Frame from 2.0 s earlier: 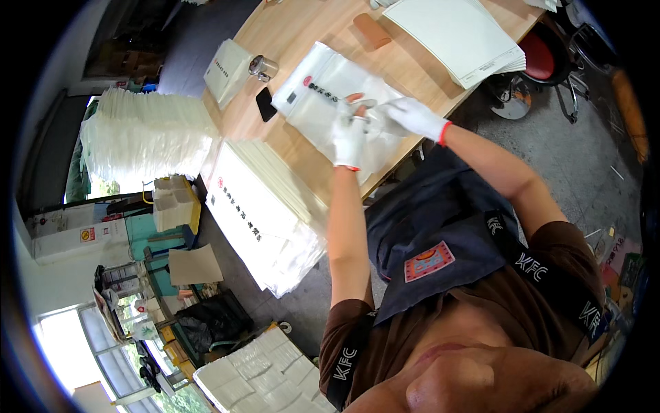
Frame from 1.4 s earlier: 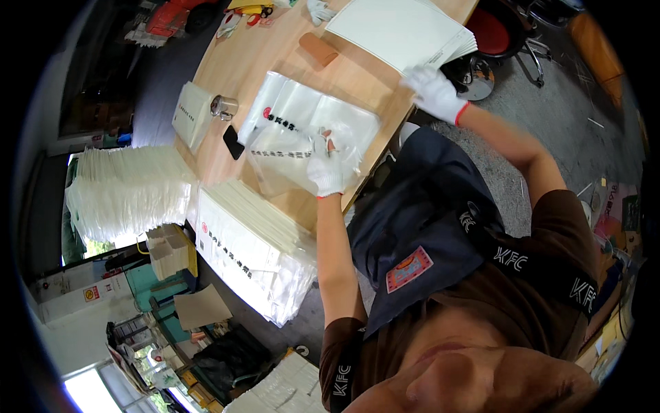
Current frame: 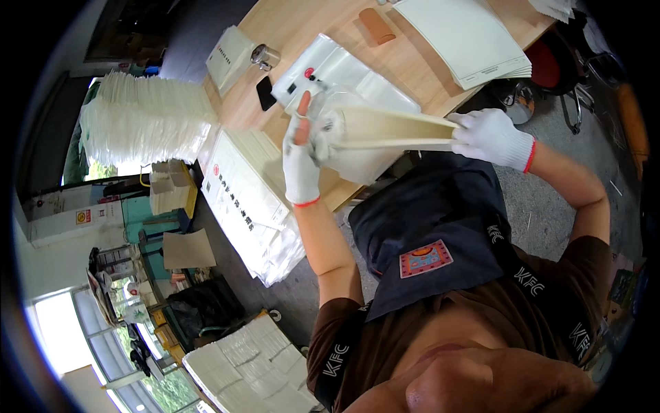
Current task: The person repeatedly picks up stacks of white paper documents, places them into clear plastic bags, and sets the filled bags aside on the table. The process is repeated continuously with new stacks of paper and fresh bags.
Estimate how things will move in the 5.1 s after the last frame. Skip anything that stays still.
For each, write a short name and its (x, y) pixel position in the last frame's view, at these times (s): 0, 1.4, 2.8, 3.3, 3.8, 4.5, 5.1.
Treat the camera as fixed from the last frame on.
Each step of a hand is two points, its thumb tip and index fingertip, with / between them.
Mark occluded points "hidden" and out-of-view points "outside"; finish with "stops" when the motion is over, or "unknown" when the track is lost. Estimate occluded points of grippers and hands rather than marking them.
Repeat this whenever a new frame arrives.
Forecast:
clear printed plastic bag: (335, 134) (389, 171) (249, 212) stops
white paper document: (390, 128) (384, 168) (243, 204) stops
clear printed plastic bag: (345, 85) (345, 85) (345, 85) (341, 106) (341, 103) (393, 114) (356, 94)
white paper document: (459, 36) (459, 36) (459, 36) (459, 36) (459, 36) (459, 36) (459, 63)
left hand: (316, 120)/(316, 94) (403, 258)/(399, 257) (292, 261)/(294, 253) (373, 129)/(369, 129) (343, 108)/(340, 104) (431, 146)/(434, 134) (420, 90)/(430, 91)
right hand: (460, 151)/(461, 135) (472, 205)/(479, 201) (342, 220)/(360, 214) (412, 190)/(419, 193) (368, 119)/(371, 119) (397, 142)/(393, 136) (455, 120)/(453, 105)

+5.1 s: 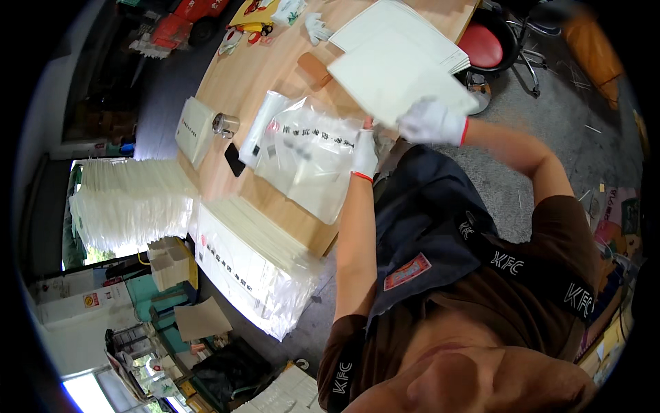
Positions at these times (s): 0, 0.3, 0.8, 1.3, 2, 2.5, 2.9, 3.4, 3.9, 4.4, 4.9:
clear printed plastic bag: (315, 139) (303, 141) (310, 172) (289, 177) (326, 189) (364, 206) (345, 190) (258, 256) (241, 271) stops
white paper document: (400, 81) (394, 129) (385, 126) (370, 177) (341, 196) (362, 203) (341, 185) (245, 247) (234, 265) stops
clear printed plastic bag: (280, 153) (280, 153) (280, 153) (280, 153) (280, 153) (280, 153) (280, 153) (280, 153) (280, 153) (290, 164) (285, 167)
left hand: (371, 119)/(382, 116) (374, 151)/(367, 145) (306, 159)/(307, 143) (367, 218)/(362, 205) (392, 216)/(386, 204) (394, 280)/(390, 285) (374, 269)/(366, 266) (258, 305)/(244, 298) (310, 299)/(307, 291) (337, 165)/(336, 167) (287, 154)/(279, 145)
right hand: (410, 137)/(406, 123) (423, 120)/(417, 112) (414, 148)/(423, 139) (371, 166)/(370, 165) (399, 178)/(390, 162) (449, 216)/(458, 212) (435, 193)/(440, 195) (306, 226)/(311, 225) (352, 254)/(366, 252) (383, 200)/(390, 206) (359, 156)/(367, 152)

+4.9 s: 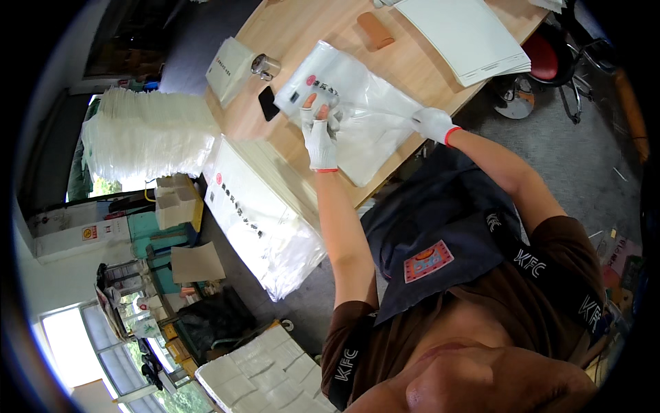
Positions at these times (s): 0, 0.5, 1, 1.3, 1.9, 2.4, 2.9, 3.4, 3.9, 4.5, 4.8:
clear printed plastic bag: (349, 108) (378, 124) (359, 123) (363, 129) (370, 139) (330, 152) (342, 149) (349, 128) (359, 141) (395, 180) (381, 166)
white paper document: (462, 35) (462, 35) (470, 34) (463, 83) (453, 95) (388, 144) (399, 147) (382, 136) (376, 157) (394, 177) (383, 168)
left hand: (332, 105)/(325, 94) (427, 149)/(430, 139) (417, 105)/(420, 101) (424, 107)/(427, 104) (423, 133)/(413, 109) (334, 141)/(328, 123) (387, 154)/(383, 141) (431, 149)/(439, 142) (425, 178)/(424, 173) (402, 256)/(396, 260) (391, 237)/(386, 241)
right hand: (403, 125)/(410, 123) (397, 137)/(392, 131) (474, 79)/(470, 72) (459, 136)/(459, 118) (469, 114)/(472, 110) (449, 143)/(445, 134) (446, 146)/(446, 138) (395, 131)/(390, 120) (439, 190)/(431, 167) (479, 207)/(486, 202) (463, 191)/(472, 186)

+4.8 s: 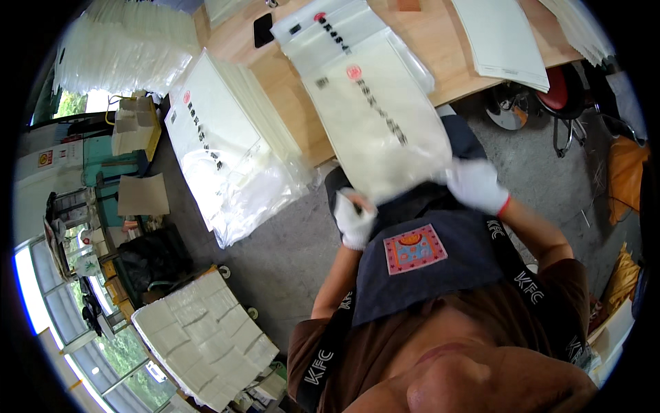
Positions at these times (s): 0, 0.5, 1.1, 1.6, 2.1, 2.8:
clear printed plastic bag: (379, 119) (364, 104) (222, 145) stops
white paper document: (379, 122) (360, 96) (216, 131) stops
clear printed plastic bag: (340, 33) (340, 33) (340, 33) (340, 33) (368, 49) (417, 59)
left hand: (362, 199)/(356, 202) (346, 159)/(338, 155) (197, 219)/(199, 209) (375, 105)/(369, 99) (359, 67)/(360, 67) (430, 118)/(439, 108)
right hand: (452, 172)/(461, 171) (432, 121)/(430, 114) (259, 167)/(276, 152) (387, 168)/(394, 170) (375, 69)/(371, 74) (377, 92)/(373, 84)

